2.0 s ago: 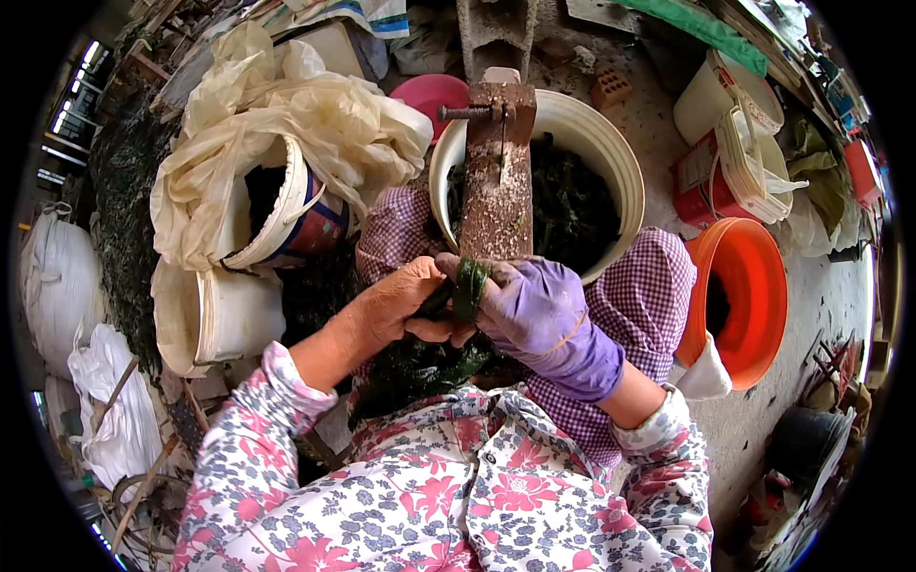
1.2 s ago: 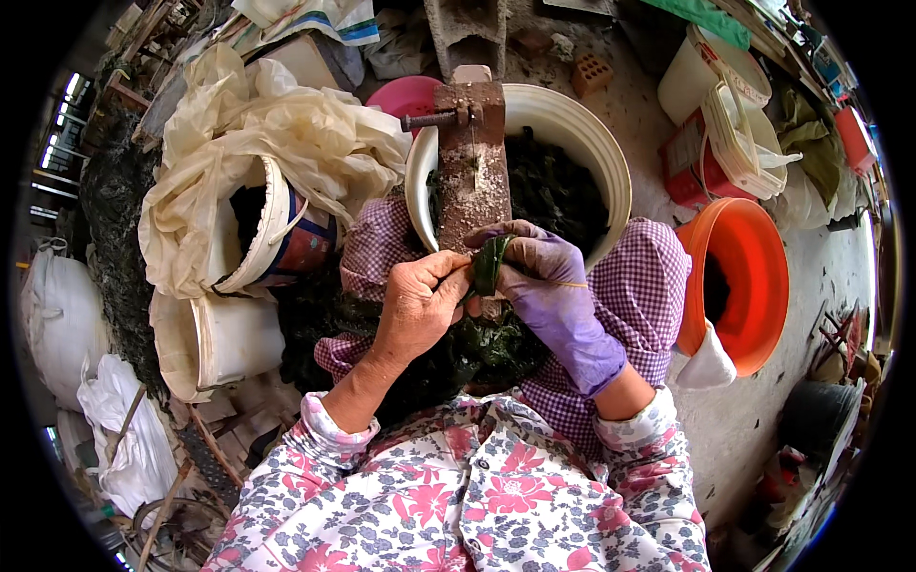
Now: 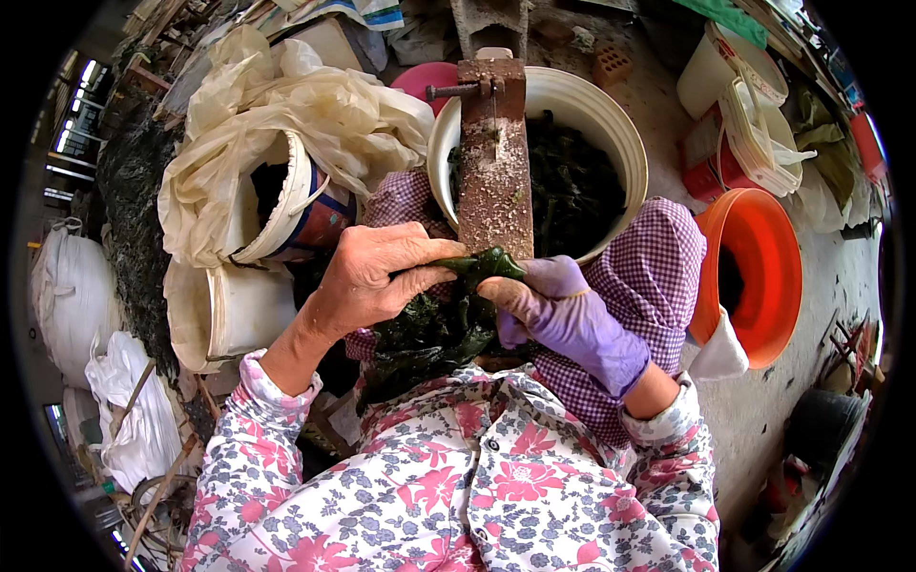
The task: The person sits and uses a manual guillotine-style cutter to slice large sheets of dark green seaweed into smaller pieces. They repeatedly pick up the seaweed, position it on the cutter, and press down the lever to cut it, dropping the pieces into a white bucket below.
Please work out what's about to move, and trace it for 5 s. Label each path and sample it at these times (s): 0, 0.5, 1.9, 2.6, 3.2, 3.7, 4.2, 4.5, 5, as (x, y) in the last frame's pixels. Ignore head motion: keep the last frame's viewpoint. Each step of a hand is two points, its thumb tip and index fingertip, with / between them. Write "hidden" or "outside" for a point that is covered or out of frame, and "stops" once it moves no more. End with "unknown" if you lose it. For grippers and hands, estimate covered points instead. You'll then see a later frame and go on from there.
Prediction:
broad dark green seaweed strip: hidden hidden (455, 116) (499, 199) (550, 174) (508, 178) (491, 182) (489, 191) (499, 158)
left hand: (442, 271)/(455, 248) (436, 272)/(454, 253) (444, 127)/(462, 104) (417, 218)/(420, 219) (536, 161)/(537, 155) (488, 167)/(501, 159) (484, 167)/(488, 170) (476, 171)/(473, 170) (484, 141)/(474, 143)
right hand: (483, 288)/(485, 309) (558, 254)/(536, 272) (476, 198)/(494, 120) (631, 116)/(614, 121) (627, 108)/(601, 115) (524, 139)/(520, 137) (504, 168)/(514, 167) (513, 175)/(522, 171) (517, 130)/(524, 125)

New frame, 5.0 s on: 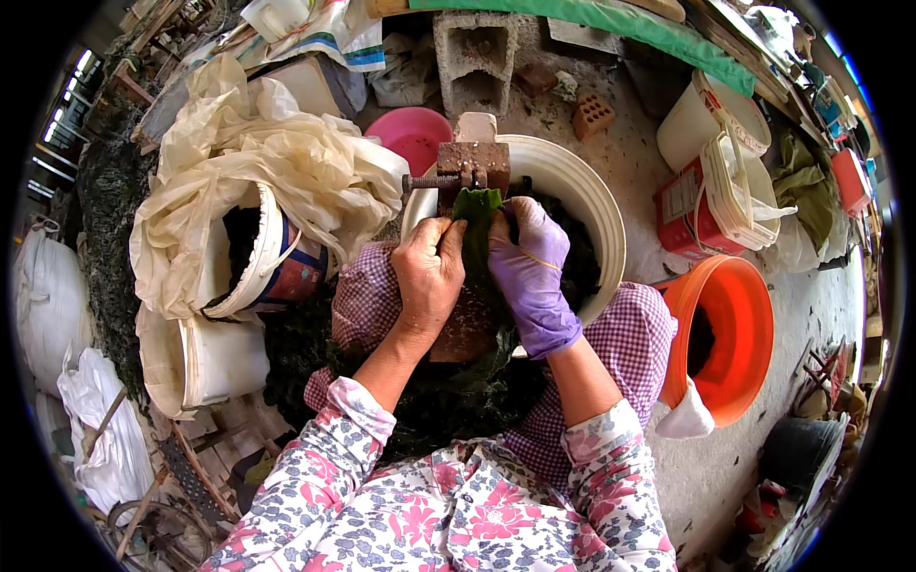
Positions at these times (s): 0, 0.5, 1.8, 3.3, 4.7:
broad dark green seaweed strip: (477, 243) (473, 293) (345, 188) (373, 318) (422, 378)
long narrow dark green seaweed strip: hidden hidden hidden (590, 430) (596, 408)
left hand: (462, 224)/(452, 225) (438, 224)/(435, 233) outside/(298, 16) (364, 311)/(368, 318) (424, 364)/(429, 388)
right hand: (498, 214)/(505, 208) (500, 224)/(505, 220) (392, 219)/(402, 229) (481, 450)/(490, 414) (443, 401)/(452, 381)

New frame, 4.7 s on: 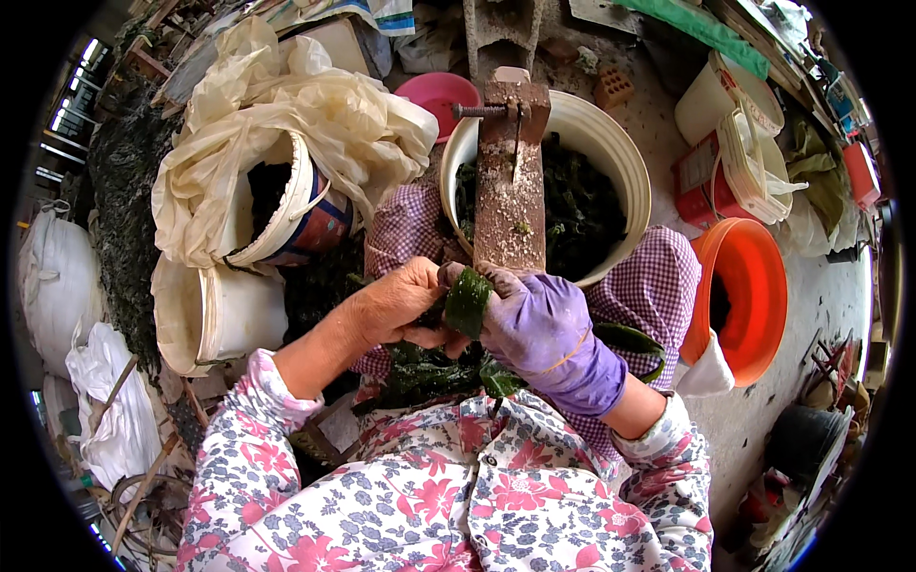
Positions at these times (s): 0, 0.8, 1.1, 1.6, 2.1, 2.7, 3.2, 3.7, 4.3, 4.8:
broad dark green seaweed strip: (465, 300) (505, 247) (513, 249) (510, 260) (496, 247) (455, 245) (513, 273) (512, 268) (522, 292) (487, 220)
left hand: (467, 288)/(471, 313) (488, 239)/(483, 248) (500, 233)/(502, 231) (500, 246)/(505, 238) (464, 270)/(470, 251) (421, 241)/(434, 231) (475, 267)/(487, 251) (473, 287)/(479, 272) (506, 292)/(513, 273) (453, 224)/(460, 214)
right hand: (486, 323)/(497, 299) (506, 257)/(498, 238) (513, 260)/(509, 240) (515, 271)/(510, 259) (620, 223)/(592, 209) (565, 280)/(556, 297) (530, 303)/(510, 292) (560, 282)/(566, 272) (552, 286)/(546, 254) (543, 232)/(557, 227)

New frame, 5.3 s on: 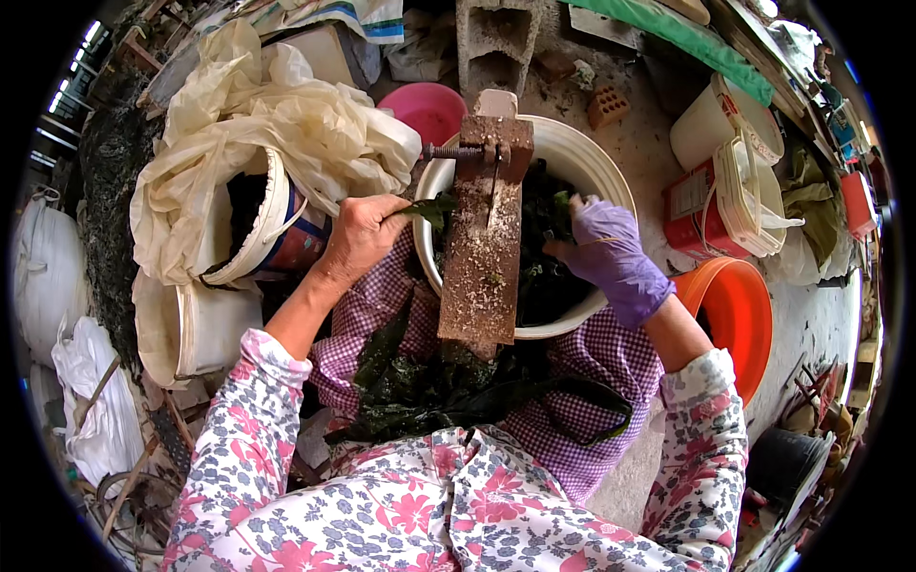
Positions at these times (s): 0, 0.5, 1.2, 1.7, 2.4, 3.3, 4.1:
broad dark green seaweed strip: (429, 210) (453, 290) (391, 309) (449, 270) (470, 271) (511, 316) (466, 419)
left hand: (403, 210)/(407, 201) (424, 311)/(409, 286) (369, 291)/(367, 291) (400, 267)/(401, 257) (411, 258)/(408, 250) (492, 321)/(489, 325) (437, 374)/(441, 363)
right hand: (560, 224)/(579, 201) (508, 292)/(503, 287) (446, 302)/(427, 235) (510, 271)/(505, 259) (524, 296)/(522, 298) (538, 321)/(517, 272) (479, 453)/(433, 435)

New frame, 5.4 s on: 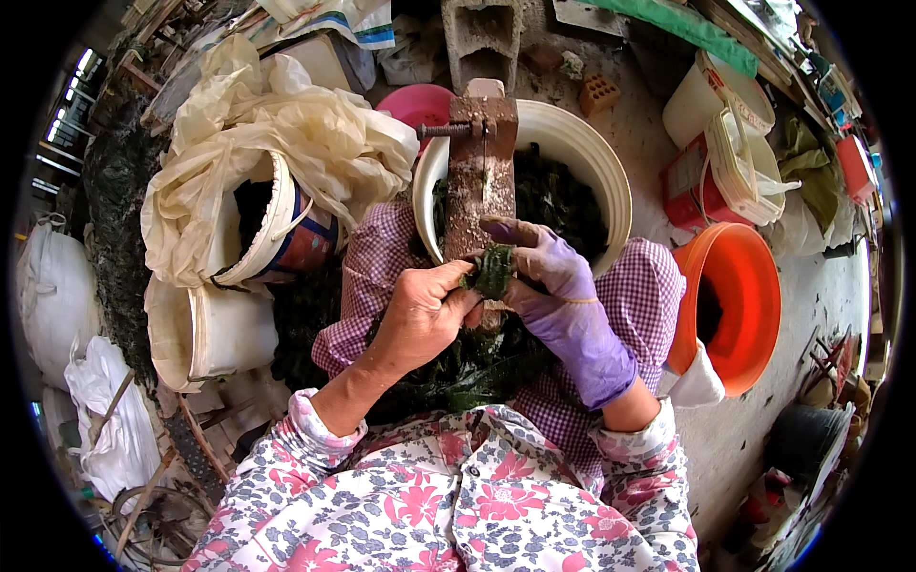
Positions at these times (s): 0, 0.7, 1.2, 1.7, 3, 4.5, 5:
broad dark green seaweed strip: (491, 272) (497, 267) (488, 289) (382, 303) (474, 287) (498, 288) (479, 253)
left hand: (480, 289)/(493, 279) (466, 262)/(475, 241) (446, 296)/(454, 281) (347, 256)/(353, 244) (466, 297)/(460, 289) (462, 284)/(469, 281) (422, 238)/(444, 230)
right hand: (495, 277)/(490, 256) (533, 252)/(517, 231) (515, 297)/(504, 277) (590, 323)/(576, 328) (501, 299)/(495, 297) (556, 285)/(560, 282) (530, 263)/(525, 257)

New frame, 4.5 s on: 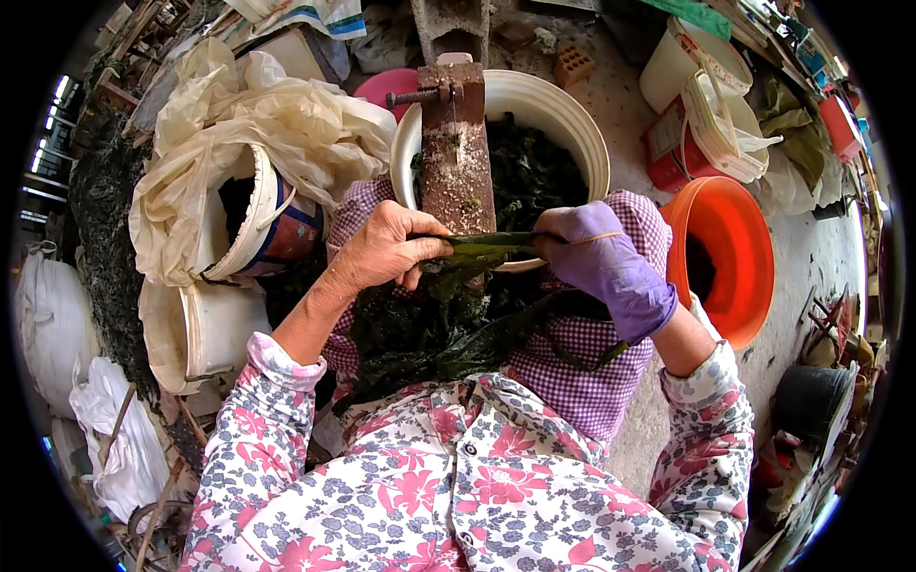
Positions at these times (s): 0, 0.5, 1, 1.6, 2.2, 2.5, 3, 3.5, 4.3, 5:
broad dark green seaweed strip: (479, 249) (459, 217) (493, 242) (484, 274) (452, 299) (457, 282) (487, 220) (477, 222) (483, 253) (478, 244)
left hand: (443, 248)/(451, 245) (401, 208)/(422, 198) (474, 238)/(478, 236) (450, 259)/(450, 253) (441, 284)/(448, 296) (426, 266)/(450, 281) (437, 219)/(455, 203) (440, 221)/(444, 211) (463, 266)/(472, 246) (469, 263)/(477, 270)
right hand: (537, 241)/(542, 238) (510, 222)/(505, 218) (525, 241)/(530, 240) (521, 302)/(505, 262) (483, 320)/(477, 300) (463, 297)/(438, 259) (475, 221)/(474, 196) (469, 232)/(467, 215) (481, 255)/(464, 217) (487, 259)/(498, 259)

